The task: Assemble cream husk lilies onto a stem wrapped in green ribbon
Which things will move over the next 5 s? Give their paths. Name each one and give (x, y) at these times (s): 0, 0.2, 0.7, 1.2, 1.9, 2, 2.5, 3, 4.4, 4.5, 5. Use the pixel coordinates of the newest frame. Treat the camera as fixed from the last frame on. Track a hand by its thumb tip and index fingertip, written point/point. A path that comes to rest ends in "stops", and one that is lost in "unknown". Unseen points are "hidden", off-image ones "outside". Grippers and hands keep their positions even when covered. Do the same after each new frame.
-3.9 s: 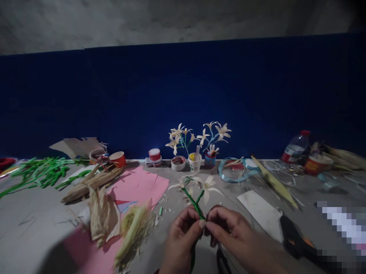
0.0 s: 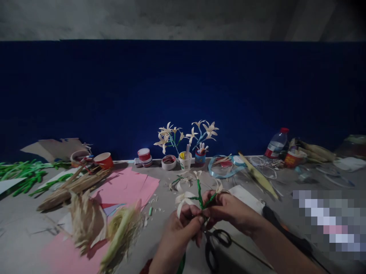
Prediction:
cream husk lily spray on green ribbon-wrapped stem: (200, 200) (200, 200) (196, 200) (194, 194) (196, 189) (196, 188) (192, 191) (192, 191) (192, 194) stops
left hand: (206, 215)/(199, 219) (203, 214)/(196, 215) (203, 215)/(197, 217) (202, 211)/(197, 213) (203, 201)/(196, 203) (203, 200)/(195, 204) (196, 199)/(196, 200) (200, 203)/(195, 203) (199, 206)/(193, 209) (200, 208)/(194, 211) (201, 210)/(195, 214)
right hand: (202, 214)/(206, 207) (202, 215)/(206, 209) (199, 215)/(202, 208) (202, 207)/(200, 199) (201, 200)/(199, 199) (199, 200)/(200, 197) (194, 197)/(199, 193) (196, 201)/(198, 198) (197, 202)/(199, 200) (197, 204)/(200, 202) (197, 205)/(200, 206)

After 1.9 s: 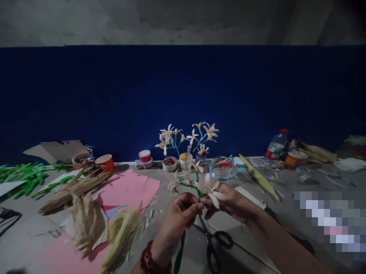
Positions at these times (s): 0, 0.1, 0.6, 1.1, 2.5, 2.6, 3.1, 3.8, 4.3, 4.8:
cream husk lily spray on green ribbon-wrapped stem: (198, 190) (198, 188) (194, 192) (194, 192) (194, 195) (194, 195) (196, 196) (189, 192) (187, 197) (186, 199)
left hand: (205, 202)/(198, 204) (205, 201)/(197, 205) (198, 200)/(197, 201) (202, 204)/(197, 204) (201, 207)/(195, 210) (202, 209)/(196, 212) (203, 211)/(197, 215) (196, 204)/(190, 210) (197, 206)/(192, 213) (198, 209)/(193, 214)
right hand: (203, 201)/(201, 200) (201, 201)/(202, 198) (195, 198)/(201, 194) (198, 201)/(199, 199) (199, 202)/(201, 201) (199, 205)/(201, 203) (199, 206)/(202, 207) (195, 203)/(198, 211) (198, 208)/(202, 216) (197, 213)/(206, 219)

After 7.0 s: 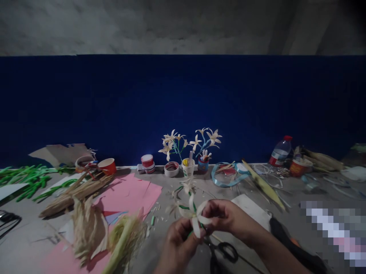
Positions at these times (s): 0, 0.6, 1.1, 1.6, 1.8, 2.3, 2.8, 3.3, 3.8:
cream husk lily spray on green ribbon-wrapped stem: (194, 212) (192, 214) (190, 215) (186, 211) (186, 208) (186, 210) (188, 223) (191, 231) (194, 234)
left hand: (205, 226)/(200, 234) (201, 225)/(198, 233) (200, 224)/(195, 237) (197, 218)/(194, 227) (197, 215)/(196, 227) (196, 215)/(194, 221) (197, 226)/(197, 224) (200, 235)/(197, 230) (205, 240)/(203, 248)
right hand: (202, 226)/(205, 222) (205, 227)/(206, 224) (203, 231)/(206, 227) (207, 235)/(195, 229) (201, 229)/(193, 224) (203, 229)/(197, 234) (211, 241)/(205, 249) (219, 244)/(216, 250) (219, 246)/(223, 252)

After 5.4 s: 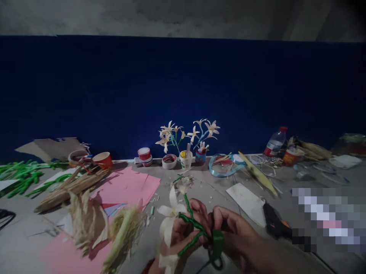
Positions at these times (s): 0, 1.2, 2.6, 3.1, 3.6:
left hand: (207, 235)/(208, 236) (202, 231)/(203, 227) (201, 229)/(202, 232) (199, 225)/(202, 230) unknown
right hand: (210, 234)/(221, 233) (209, 236)/(221, 233) (210, 230)/(217, 238) (211, 235)/(210, 239) (205, 235)/(207, 239)

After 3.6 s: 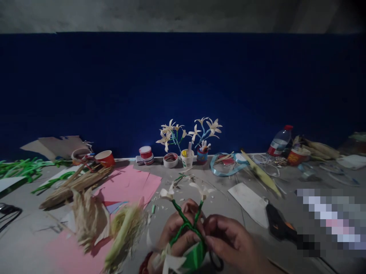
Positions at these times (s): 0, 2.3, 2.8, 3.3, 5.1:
cream husk lily spray on green ribbon-wrapped stem: (190, 225) hidden hidden (178, 214) (189, 229)
single cream husk lily with short green stalk: (178, 179) (178, 179) (175, 179) (214, 192) (214, 214)
right hand: (206, 236)/(207, 240) (198, 193)/(198, 197) (169, 175)/(167, 172) (212, 197)/(208, 197) (209, 232)/(211, 224)

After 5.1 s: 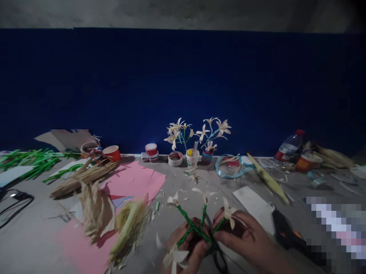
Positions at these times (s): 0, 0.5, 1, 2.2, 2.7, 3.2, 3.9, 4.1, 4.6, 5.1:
cream husk lily spray on green ribbon-wrapped stem: (196, 229) (195, 233) (195, 227) (203, 223) (203, 223) (203, 226) (199, 230) (200, 228) (201, 232) (201, 232)
single cream husk lily with short green stalk: (225, 217) (228, 226) (229, 221) (224, 225) (232, 224) (231, 239) (245, 270) (243, 272) (241, 243) (239, 247)
right hand: (216, 234)/(218, 227) (218, 232)/(217, 228) (219, 228)/(217, 225) (222, 242)/(223, 229) (220, 232)/(224, 239) (227, 249)/(220, 241) (220, 265)/(212, 252) (220, 264)/(212, 257) (227, 247)/(221, 245) (226, 247)/(222, 244)

